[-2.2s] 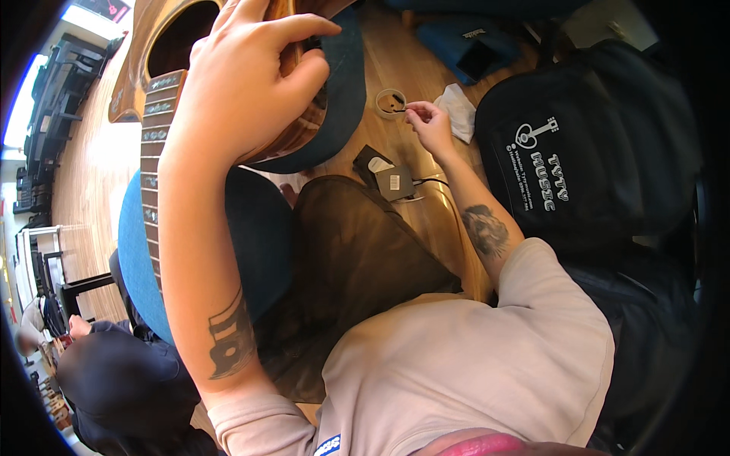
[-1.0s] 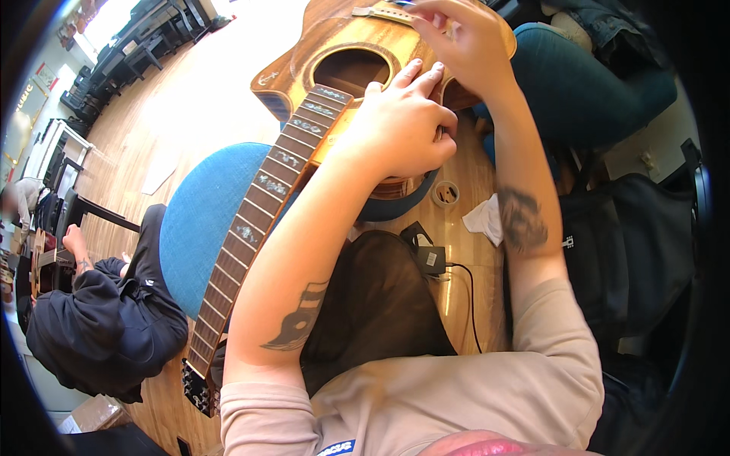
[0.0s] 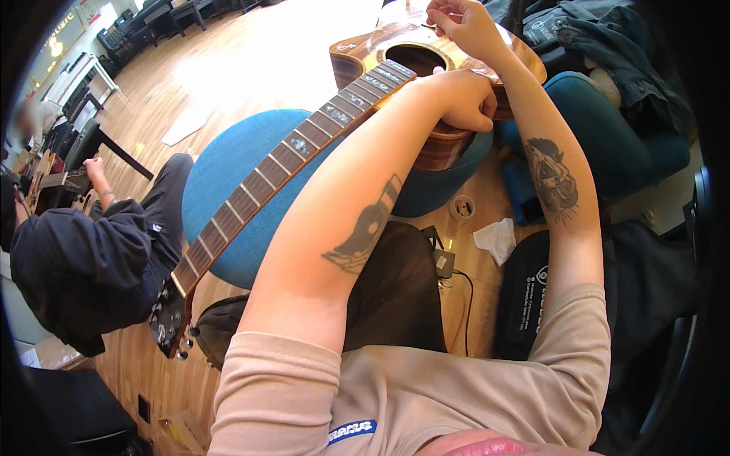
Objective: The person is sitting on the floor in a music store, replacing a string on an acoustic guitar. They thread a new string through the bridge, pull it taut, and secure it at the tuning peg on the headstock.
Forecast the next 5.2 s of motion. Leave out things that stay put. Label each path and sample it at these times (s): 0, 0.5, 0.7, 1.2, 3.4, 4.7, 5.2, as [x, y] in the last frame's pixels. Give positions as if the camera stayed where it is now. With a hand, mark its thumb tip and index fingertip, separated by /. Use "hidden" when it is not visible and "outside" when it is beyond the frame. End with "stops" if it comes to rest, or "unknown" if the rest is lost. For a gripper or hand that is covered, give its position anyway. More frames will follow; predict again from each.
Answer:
thin metal guitar string: hidden [427, 55] [420, 54] [412, 73] [217, 389] [123, 179] [150, 184]
left hand: [485, 128]/[481, 125] [456, 134]/[435, 100] [402, 163]/[388, 116] [323, 192]/[300, 149] [230, 414]/[243, 406] [114, 180]/[122, 182] [142, 182]/[151, 185]
right hand: [429, 10]/[427, 12] [427, 31]/[427, 34] [421, 27]/[422, 36] [424, 49]/[418, 51] [271, 417]/[274, 421] [253, 363]/[250, 366] [222, 308]/[205, 303]

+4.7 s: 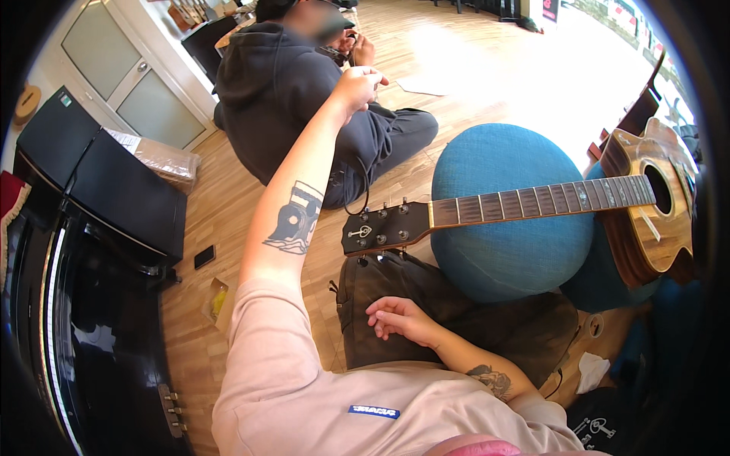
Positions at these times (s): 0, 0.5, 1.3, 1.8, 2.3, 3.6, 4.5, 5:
clear string packet with yellow label: hidden hidden hidden hidden hidden [211, 285] [390, 271] [482, 247]
thin metal guitar string: [390, 82] [411, 107] [391, 112] [374, 107] hidden hidden hidden hidden
left hand: [381, 76]/[387, 84] [406, 99]/[411, 109] [386, 110]/[393, 117] [376, 109]/[383, 116] [342, 178]/[332, 166] [194, 282]/[194, 280] [382, 236]/[376, 225] [191, 403]/[148, 306]
right hand: [376, 314]/[367, 313] [460, 261]/[447, 245] [506, 237]/[493, 202] [506, 219]/[506, 188] [520, 204]/[521, 178] [524, 196]/[523, 172] [487, 248]/[491, 207] [487, 234]/[491, 220]

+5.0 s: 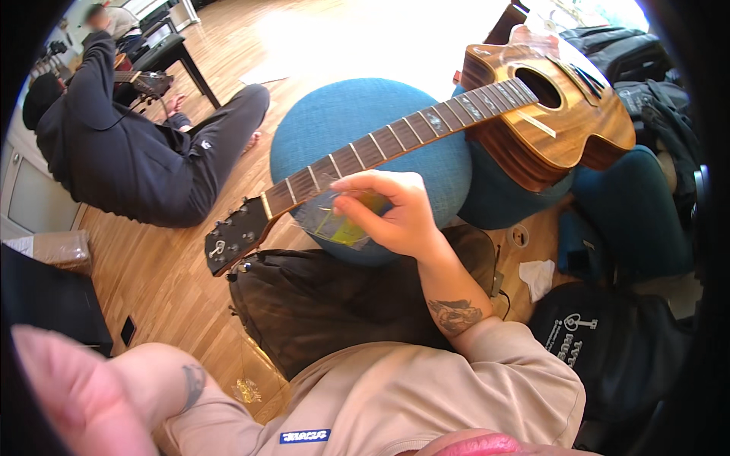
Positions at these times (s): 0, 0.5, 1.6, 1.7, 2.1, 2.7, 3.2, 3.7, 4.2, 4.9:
clear string packet with yellow label: [340, 218] [343, 223] [347, 230] [352, 239] [353, 263] [374, 233] [342, 200] [332, 194] [350, 202] [346, 196]
right hand: [341, 202]/[339, 187] [344, 212]/[344, 199] [354, 222]/[359, 216] [360, 227]/[362, 220] [354, 226]/[355, 218] [370, 212]/[364, 213] [359, 204]/[360, 200] [360, 209]/[363, 201] [355, 226]/[365, 218] [356, 223]/[352, 182]

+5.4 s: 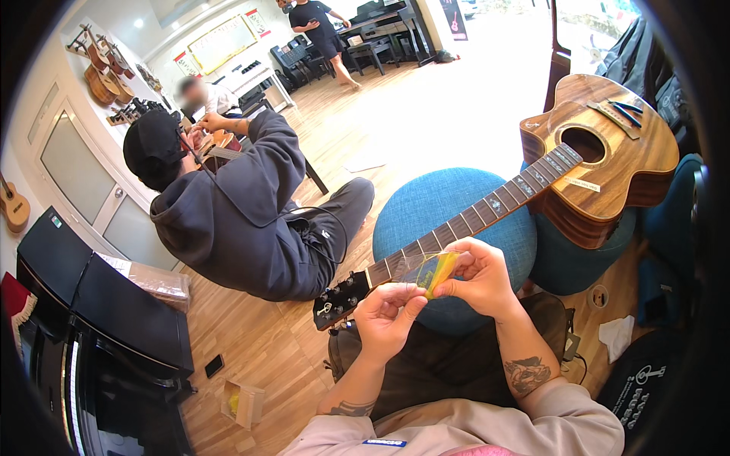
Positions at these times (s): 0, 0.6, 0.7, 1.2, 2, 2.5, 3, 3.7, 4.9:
clear string packet with yellow label: [431, 272] [441, 283] [442, 282] [434, 250] [422, 255] [427, 285] [431, 305] [423, 348] [402, 413]
left hand: [421, 300]/[410, 289] [420, 299]/[410, 286] [423, 301]/[407, 281] [421, 281]/[414, 267] [413, 277]/[411, 276] [433, 294]/[422, 279] [429, 303]/[427, 308] [426, 345]/[418, 342] [406, 399]/[383, 397]
right hand: [435, 292]/[439, 258] [427, 299]/[428, 289] [429, 297]/[431, 289] [428, 266]/[425, 274] [427, 276]/[432, 279] [426, 323]/[441, 307] [420, 327]/[437, 318] [429, 344]/[450, 339] [413, 395]/[422, 389]

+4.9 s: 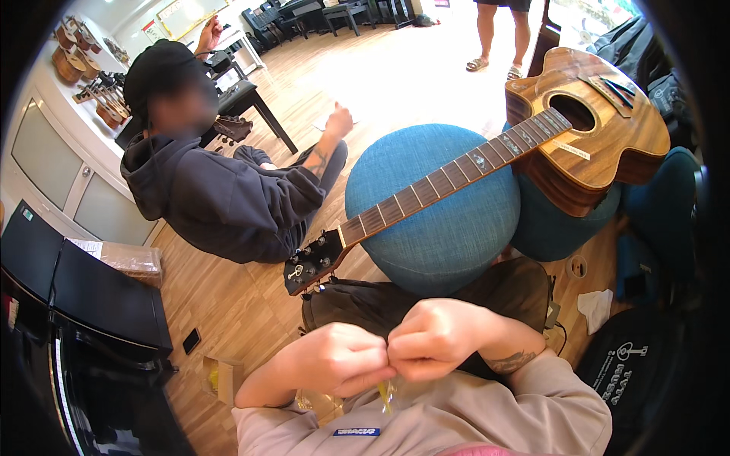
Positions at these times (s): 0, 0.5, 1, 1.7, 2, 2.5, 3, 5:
clear string packet with yellow label: [387, 385] [396, 364] [420, 261] [392, 266] [396, 281] [406, 280] [400, 281] [408, 265]
left hand: [389, 370]/[365, 369] [394, 349]/[378, 344] [433, 283]/[408, 242] [398, 261]/[390, 239] [397, 263]/[397, 254] [390, 259]/[385, 252] [387, 259]/[381, 250] [403, 260]/[404, 260]
right hand: [397, 365]/[407, 359] [396, 333]/[402, 333] [442, 234]/[445, 233] [408, 259]/[410, 242] [408, 263]/[409, 252] [404, 269]/[407, 260] [406, 262]/[401, 252] [414, 256]/[424, 258]

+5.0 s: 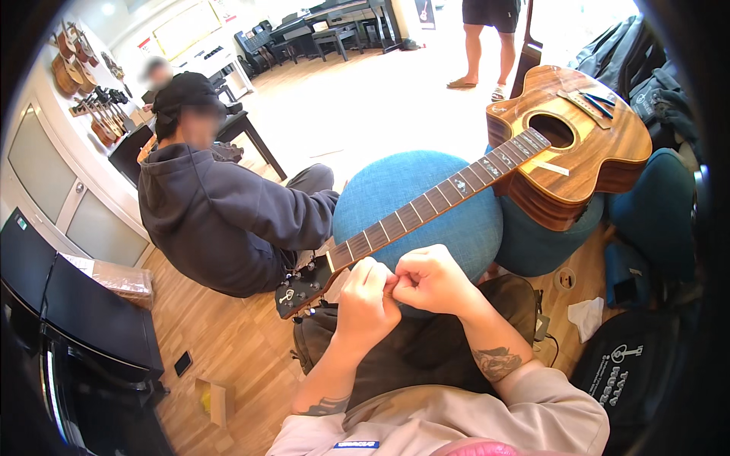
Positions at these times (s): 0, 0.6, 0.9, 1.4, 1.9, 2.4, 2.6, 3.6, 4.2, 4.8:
clear string packet with yellow label: [394, 287] [396, 279] [385, 272] [405, 249] [399, 256] [431, 357] [442, 381] [455, 356] [428, 299] [403, 251]
left hand: [388, 283]/[389, 283] [401, 263]/[389, 263] [387, 262]/[365, 245] [392, 262]/[372, 247] [376, 257]/[368, 242] [439, 377]/[434, 377] [444, 435]/[440, 439] [493, 412]/[489, 412] [426, 298]/[414, 288] [420, 288]/[407, 277]
right hand: [398, 279]/[408, 280] [405, 261]/[410, 266] [408, 262]/[413, 261] [421, 233]/[420, 236] [415, 243]/[411, 235] [445, 374]/[447, 367] [457, 429]/[468, 429] [493, 414]/[490, 412] [435, 298]/[442, 271] [424, 285]/[427, 267]

